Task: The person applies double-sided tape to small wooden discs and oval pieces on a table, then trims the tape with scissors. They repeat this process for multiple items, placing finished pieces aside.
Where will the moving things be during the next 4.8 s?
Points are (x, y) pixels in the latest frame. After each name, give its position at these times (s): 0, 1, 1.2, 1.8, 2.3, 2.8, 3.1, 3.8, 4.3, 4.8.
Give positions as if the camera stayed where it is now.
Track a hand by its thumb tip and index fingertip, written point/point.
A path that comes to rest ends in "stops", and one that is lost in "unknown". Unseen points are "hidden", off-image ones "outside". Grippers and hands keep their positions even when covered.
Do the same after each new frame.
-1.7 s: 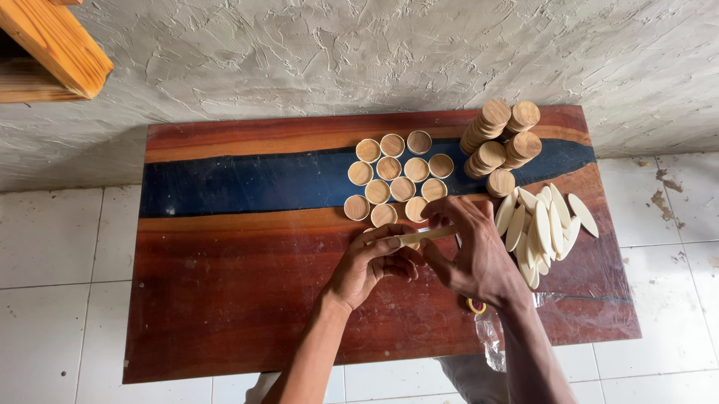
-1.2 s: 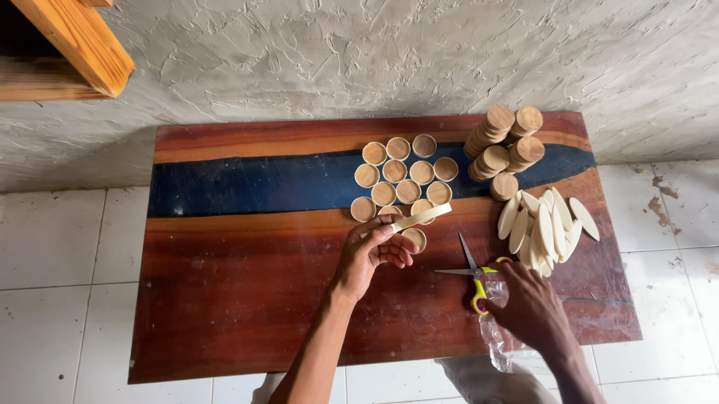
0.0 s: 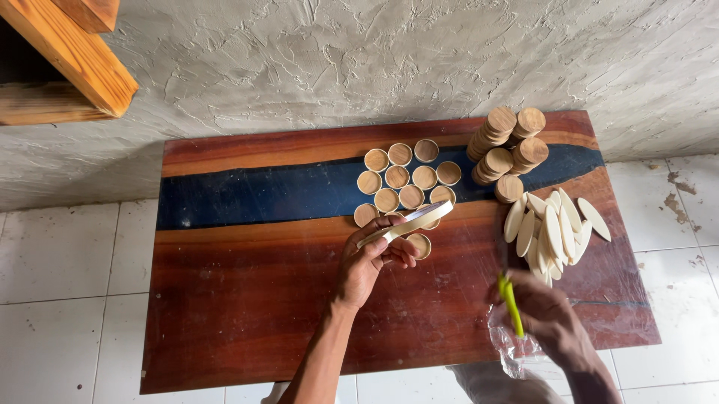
roll of cream tape: (425, 217) (460, 245) (461, 246) (461, 253) (438, 244) (430, 243) (440, 257) (478, 262) stops
yellow-handled scissors: (507, 290) (452, 290) (451, 287) (472, 296) (500, 282) (494, 281) (488, 267) stops
round wooden disc: (374, 237) (405, 254) (408, 255) (418, 260) (395, 251) (392, 256) (410, 269) (394, 259) (394, 257) (405, 260)
left hand: (385, 240)/(404, 223) (423, 261)/(441, 250) (426, 260)/(444, 249) (435, 265)/(445, 257) (411, 257)/(426, 249) (415, 266)/(421, 242) (430, 286)/(435, 253) (417, 271)/(398, 204) (420, 272)/(409, 210) (424, 278)/(413, 240)
right hand: (516, 320)/(496, 285) (459, 332)/(438, 304) (453, 327)/(439, 304) (473, 337)/(454, 304) (481, 316)/(496, 268) (496, 311)/(514, 279) (457, 290)/(457, 252) (462, 287)/(467, 275) (427, 277)/(424, 257) (432, 268)/(427, 265)

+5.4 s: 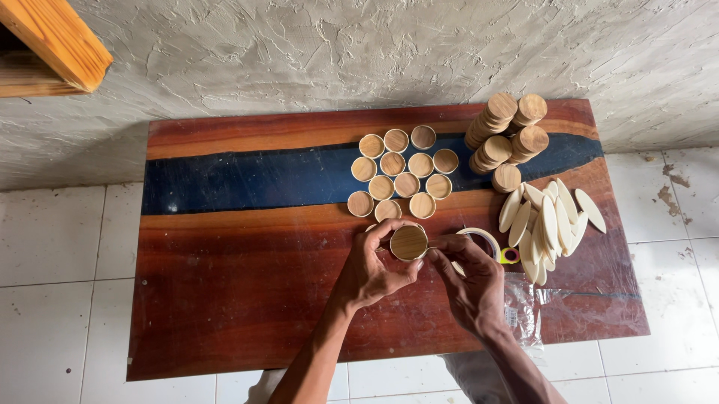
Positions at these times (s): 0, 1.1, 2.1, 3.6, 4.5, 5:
round wooden disc: (408, 242) (410, 257) (415, 251) (424, 245) (425, 242) (419, 250)
left hand: (420, 266)/(417, 233) (416, 283)/(424, 243) (426, 270)/(425, 228) (422, 249)/(408, 247) (420, 250)/(419, 256) (422, 254)/(413, 256)

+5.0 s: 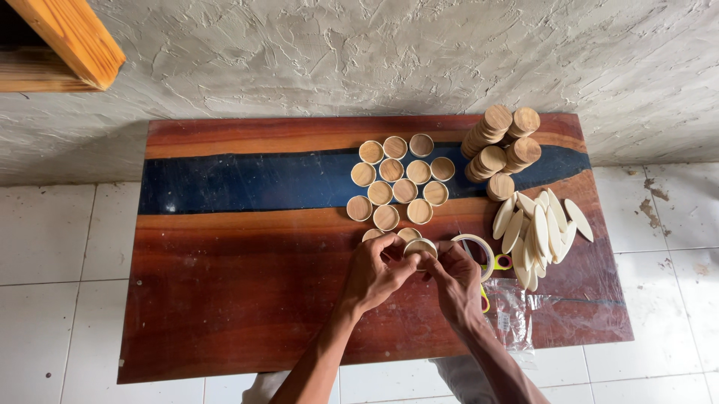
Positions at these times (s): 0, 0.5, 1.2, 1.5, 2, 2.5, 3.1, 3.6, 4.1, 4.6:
roll of cream tape: (471, 257) (471, 257) (471, 257) (471, 257) (465, 257) (451, 216) (398, 208) (401, 211) (402, 225) (394, 239)
round wooden disc: (420, 252) (461, 212) (447, 210) stops
round wooden disc: (502, 185) (502, 185) (502, 185) (467, 206) (374, 225) (356, 223) (336, 224) (350, 226) (339, 230) (354, 216)
left hand: (420, 258)/(411, 259) (382, 236)/(374, 237) (379, 235)/(368, 234) (391, 240)/(383, 210) (379, 232)/(369, 227) (363, 226)/(366, 213) (382, 215)/(375, 198) (381, 212)/(382, 217) (373, 217)/(386, 211) (360, 222)/(355, 214)
right hand: (421, 252)/(424, 254) (470, 214)/(473, 205) (491, 191)/(511, 184) (466, 212)/(462, 207) (452, 283)/(462, 260) (458, 227)/(447, 226) (390, 225)/(388, 217) (389, 223)/(390, 222) (398, 225)/(391, 223) (389, 224)/(388, 229)

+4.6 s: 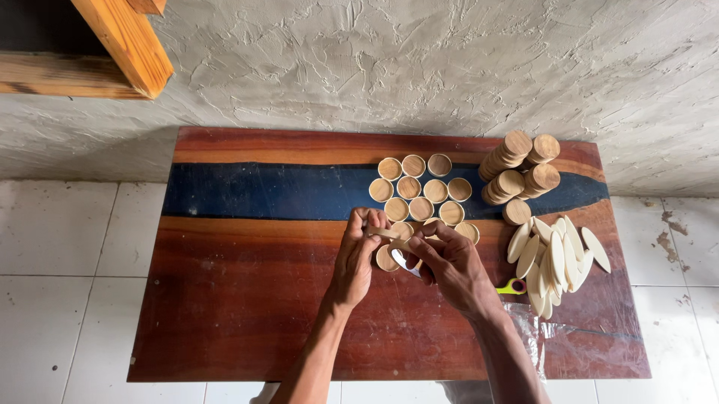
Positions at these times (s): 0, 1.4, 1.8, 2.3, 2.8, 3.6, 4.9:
roll of cream tape: (412, 256) (426, 263) (427, 263) (426, 264) (426, 266) (426, 265) (442, 252)
round wooden disc: (382, 232) (399, 238) (400, 240) (399, 240) (399, 241) (400, 239) (402, 225)
left hand: (380, 237)/(376, 229) (399, 239)/(392, 230) (396, 241)/(391, 231) (396, 240)/(391, 231) (395, 240)/(391, 231) (398, 239)/(396, 230) (419, 244)/(396, 207)
right hand: (408, 241)/(407, 246) (420, 244)/(424, 253) (421, 245)/(424, 254) (419, 246)/(423, 255) (419, 250)/(422, 258) (416, 249)/(421, 256) (417, 243)/(420, 244)

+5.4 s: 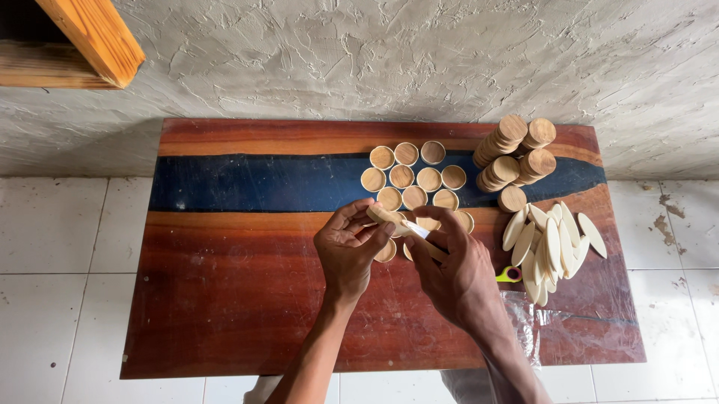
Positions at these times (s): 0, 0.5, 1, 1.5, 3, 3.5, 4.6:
roll of cream tape: (427, 241) (430, 243) (429, 241) (429, 241) (411, 227) (415, 235) (415, 235)
right hand: (411, 242)/(412, 216) (407, 239)/(417, 239) (408, 238)/(418, 240) (406, 239)/(416, 237) (396, 233)/(403, 253) (397, 229)/(409, 257) (399, 232)/(411, 256)

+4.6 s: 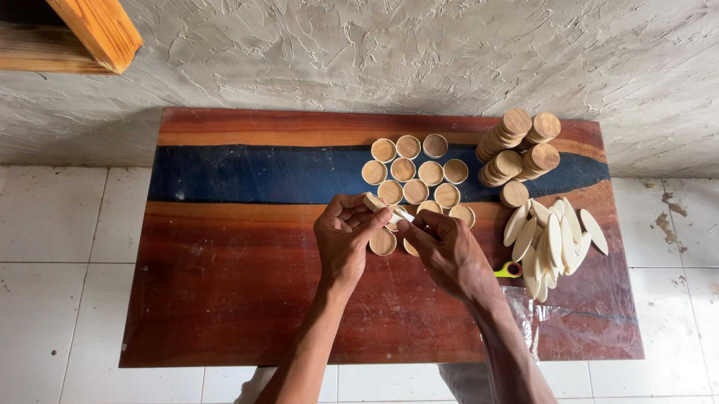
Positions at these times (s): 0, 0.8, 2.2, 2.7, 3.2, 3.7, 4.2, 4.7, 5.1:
round wooden disc: (376, 204) (376, 205) (377, 201) (372, 200) (374, 200) (373, 201) (375, 197) (372, 198) (362, 198)
left hand: (392, 211)/(373, 198) (391, 212)/(374, 200) (396, 214)/(371, 190) (386, 205)/(369, 195) (390, 203)/(373, 196) (389, 203)/(373, 197) (391, 208)/(372, 187) (392, 213)/(369, 188) (376, 205)/(359, 192)
right hand: (400, 224)/(412, 249) (398, 224)/(411, 248) (395, 220)/(401, 248) (391, 219)/(402, 245) (396, 217)/(403, 241) (396, 219)/(400, 240) (394, 218)/(398, 238) (385, 219)/(392, 238) (393, 222)/(401, 246)

